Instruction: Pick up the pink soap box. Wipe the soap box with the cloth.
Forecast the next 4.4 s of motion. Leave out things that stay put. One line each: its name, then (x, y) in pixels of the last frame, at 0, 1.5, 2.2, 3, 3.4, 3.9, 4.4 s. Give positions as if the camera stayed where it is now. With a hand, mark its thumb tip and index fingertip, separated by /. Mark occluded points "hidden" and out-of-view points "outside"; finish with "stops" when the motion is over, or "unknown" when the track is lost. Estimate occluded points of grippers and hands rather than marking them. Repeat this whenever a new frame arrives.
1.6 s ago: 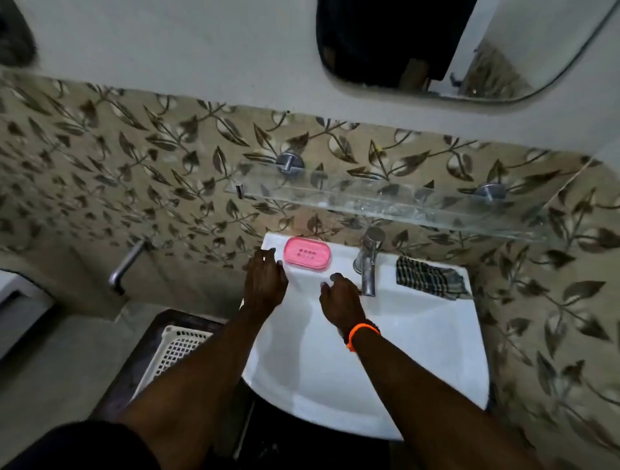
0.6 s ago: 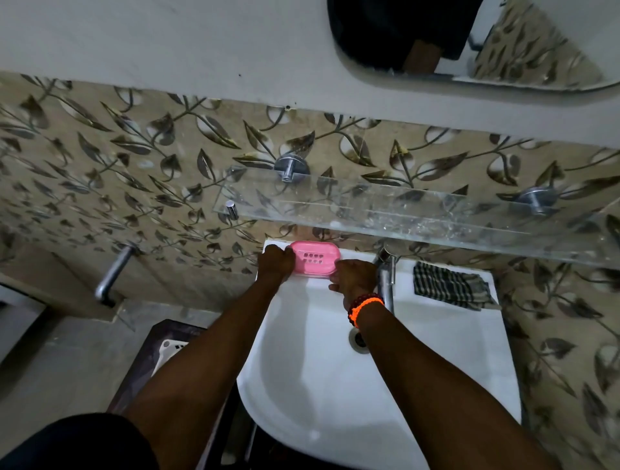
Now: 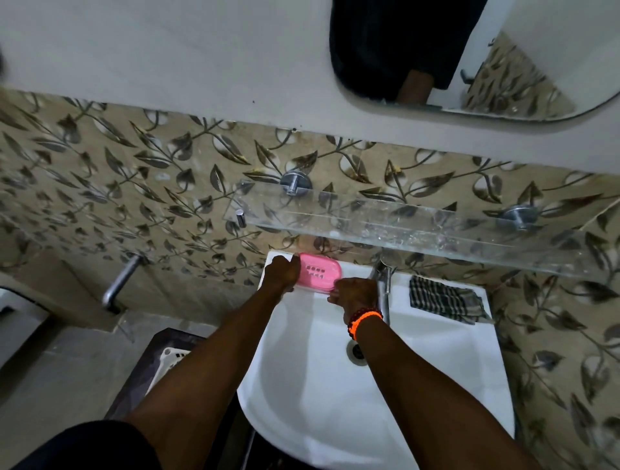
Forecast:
pink soap box: (318, 272) (325, 355) (342, 366) (366, 366) (367, 380) (360, 389) (362, 397)
checkered cloth: (447, 299) (447, 299) (438, 296) (445, 399) (395, 364) (376, 357) (392, 355)
left hand: (295, 253)/(289, 266) (294, 318)/(332, 330) (316, 320)/(352, 344) (340, 306)/(383, 340) (349, 313)/(388, 346) (358, 320)/(384, 353) (366, 332)/(387, 371)
right hand: (335, 287)/(335, 285) (347, 384)/(344, 388) (454, 308)/(450, 303) (440, 374)/(442, 342) (391, 385)/(379, 345) (373, 388)/(357, 350) (389, 391)/(371, 360)

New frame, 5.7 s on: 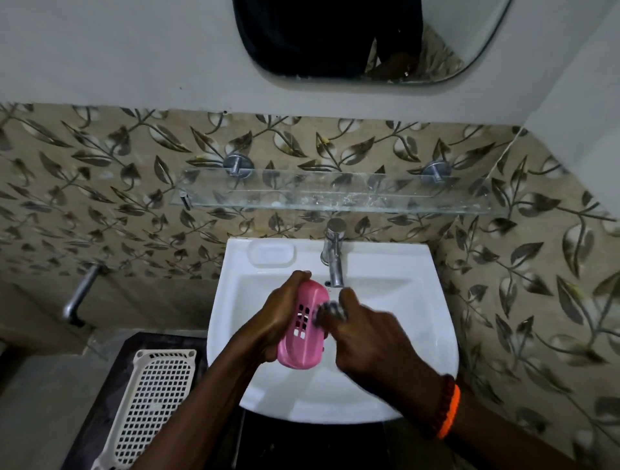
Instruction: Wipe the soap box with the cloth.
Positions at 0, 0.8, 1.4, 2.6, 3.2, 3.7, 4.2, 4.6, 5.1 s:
pink soap box: (304, 325) (303, 299) (316, 340) (304, 325) (304, 332) (308, 334) (297, 328) (301, 341) (306, 340)
checkered cloth: (332, 311) (305, 340) (323, 298) (320, 338) (332, 302) (341, 306) (306, 364) (340, 312) (342, 306)
left hand: (310, 274)/(321, 306) (291, 262)/(323, 285) (308, 283)/(340, 303) (298, 278)/(326, 308) (307, 278)/(331, 311) (298, 276)/(334, 309) (279, 265)/(314, 306) (275, 272)/(329, 315) (287, 276)/(326, 320)
right hand: (343, 344)/(323, 327) (308, 343)/(281, 322) (323, 323)/(303, 301) (312, 346)/(298, 337) (338, 322)/(319, 307) (342, 337)/(322, 318) (307, 387)/(272, 369) (348, 330)/(320, 305) (351, 323)/(320, 297)

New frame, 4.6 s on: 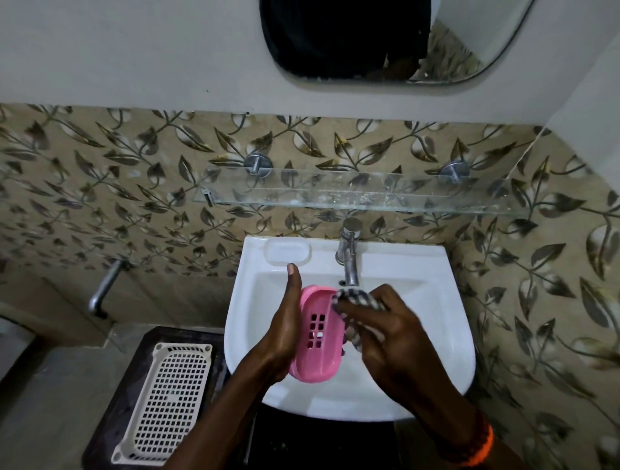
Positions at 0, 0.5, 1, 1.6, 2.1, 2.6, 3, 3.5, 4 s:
pink soap box: (318, 333) (323, 331) (317, 345) (331, 322) (322, 351) (336, 319) (337, 322) (322, 324) (335, 315)
checkered cloth: (356, 306) (359, 300) (350, 312) (370, 305) (351, 312) (373, 332) (366, 300) (364, 309) (389, 300)
left hand: (294, 265)/(345, 310) (306, 268)/(342, 314) (312, 274)/(334, 315) (322, 290)/(336, 263) (335, 307)/(336, 254) (373, 323)/(346, 268) (338, 319)/(354, 327) (335, 322)/(343, 308) (331, 317)/(343, 296)
right hand: (364, 325)/(337, 299) (367, 317)/(337, 291) (356, 325)/(323, 302) (376, 321)/(344, 289) (352, 326)/(317, 297) (361, 317)/(353, 291) (367, 324)/(350, 285) (362, 338)/(339, 287) (395, 334)/(375, 282)

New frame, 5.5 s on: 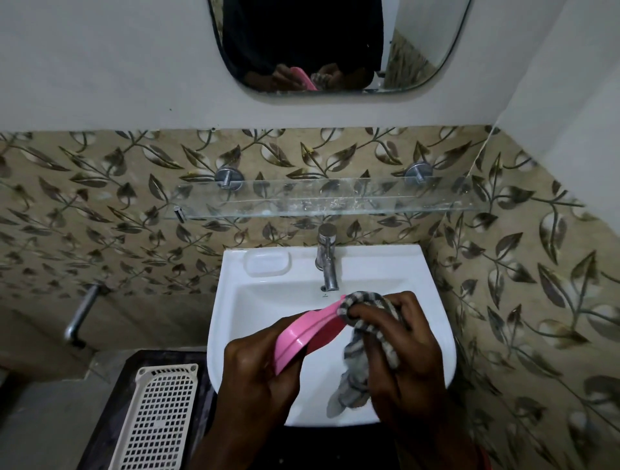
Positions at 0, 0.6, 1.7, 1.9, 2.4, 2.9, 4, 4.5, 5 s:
pink soap box: (310, 332) (296, 346) (332, 345) (316, 353) (312, 336) (319, 348) (325, 356) (322, 358) (329, 360)
checkered cloth: (363, 339) (344, 349) (374, 316) (352, 317) (365, 326) (359, 334) (370, 353) (359, 340) (316, 341)
left hand: (306, 338)/(318, 310) (297, 347)/(308, 312) (349, 367)/(327, 297) (342, 366)/(356, 337) (341, 349)/(340, 329) (346, 359)/(347, 312) (358, 380)/(325, 297) (353, 369)/(333, 287) (337, 364)/(333, 303)
right hand: (371, 326)/(345, 306) (350, 339)/(326, 327) (369, 322)/(357, 290) (356, 336)/(331, 298) (371, 335)/(345, 296) (361, 336)/(338, 330) (370, 333)/(354, 333) (359, 321)/(346, 325) (319, 340)/(304, 347)

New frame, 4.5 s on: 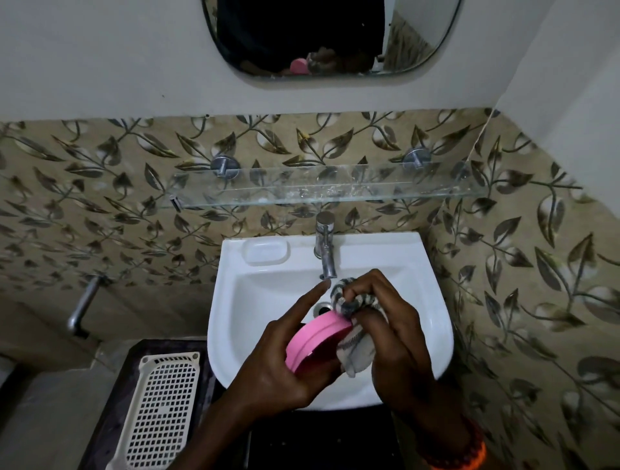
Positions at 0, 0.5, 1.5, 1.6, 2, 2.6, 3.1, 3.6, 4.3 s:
pink soap box: (318, 342) (324, 343) (337, 346) (326, 357) (328, 361) (337, 297) (318, 331) (314, 334) (319, 332)
checkered cloth: (354, 323) (310, 324) (330, 280) (310, 291) (316, 280) (334, 335) (373, 295) (355, 319) (345, 345)
left hand: (348, 352)/(328, 273) (333, 347)/(329, 288) (355, 363)/(343, 297) unknown
right hand: (354, 304)/(340, 308) (313, 322)/(299, 330) (341, 283)/(323, 282) (320, 297)/(307, 292) (331, 286)/(308, 282) (328, 350)/(298, 324) (362, 306)/(338, 279) (319, 350)/(310, 331) (352, 338)/(327, 344)

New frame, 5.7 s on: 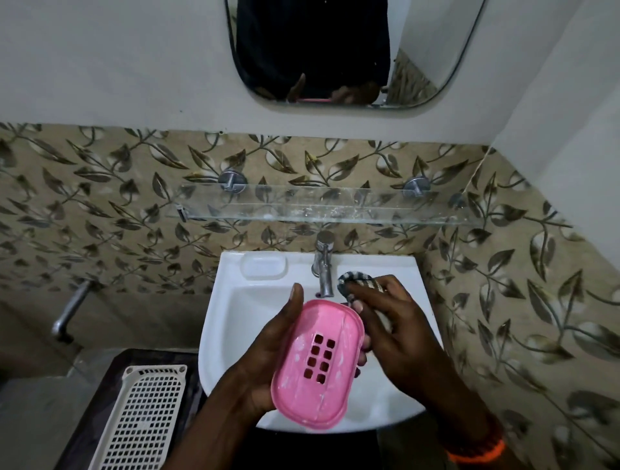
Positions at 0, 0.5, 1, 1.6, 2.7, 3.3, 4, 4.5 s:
pink soap box: (319, 362) (316, 328) (310, 335) (291, 329) (291, 354) (290, 362) (295, 342) (297, 326)
checkered cloth: (360, 290) (327, 281) (328, 300) (294, 340) (324, 348) (337, 372) (304, 368) (310, 321)
left hand: (316, 301)/(363, 330) (282, 262)/(340, 284) (291, 268)/(338, 285) (276, 263)/(325, 275) (298, 271)/(335, 308) (311, 277)/(337, 325) (301, 265)/(340, 306) (287, 249)/(329, 279)
right hand: (359, 297)/(342, 288) (333, 294)/(318, 266) (331, 295)/(326, 273) (292, 326)/(278, 297) (312, 318)/(301, 302) (317, 338)/(304, 324) (295, 380)/(277, 363) (306, 313)/(288, 301)

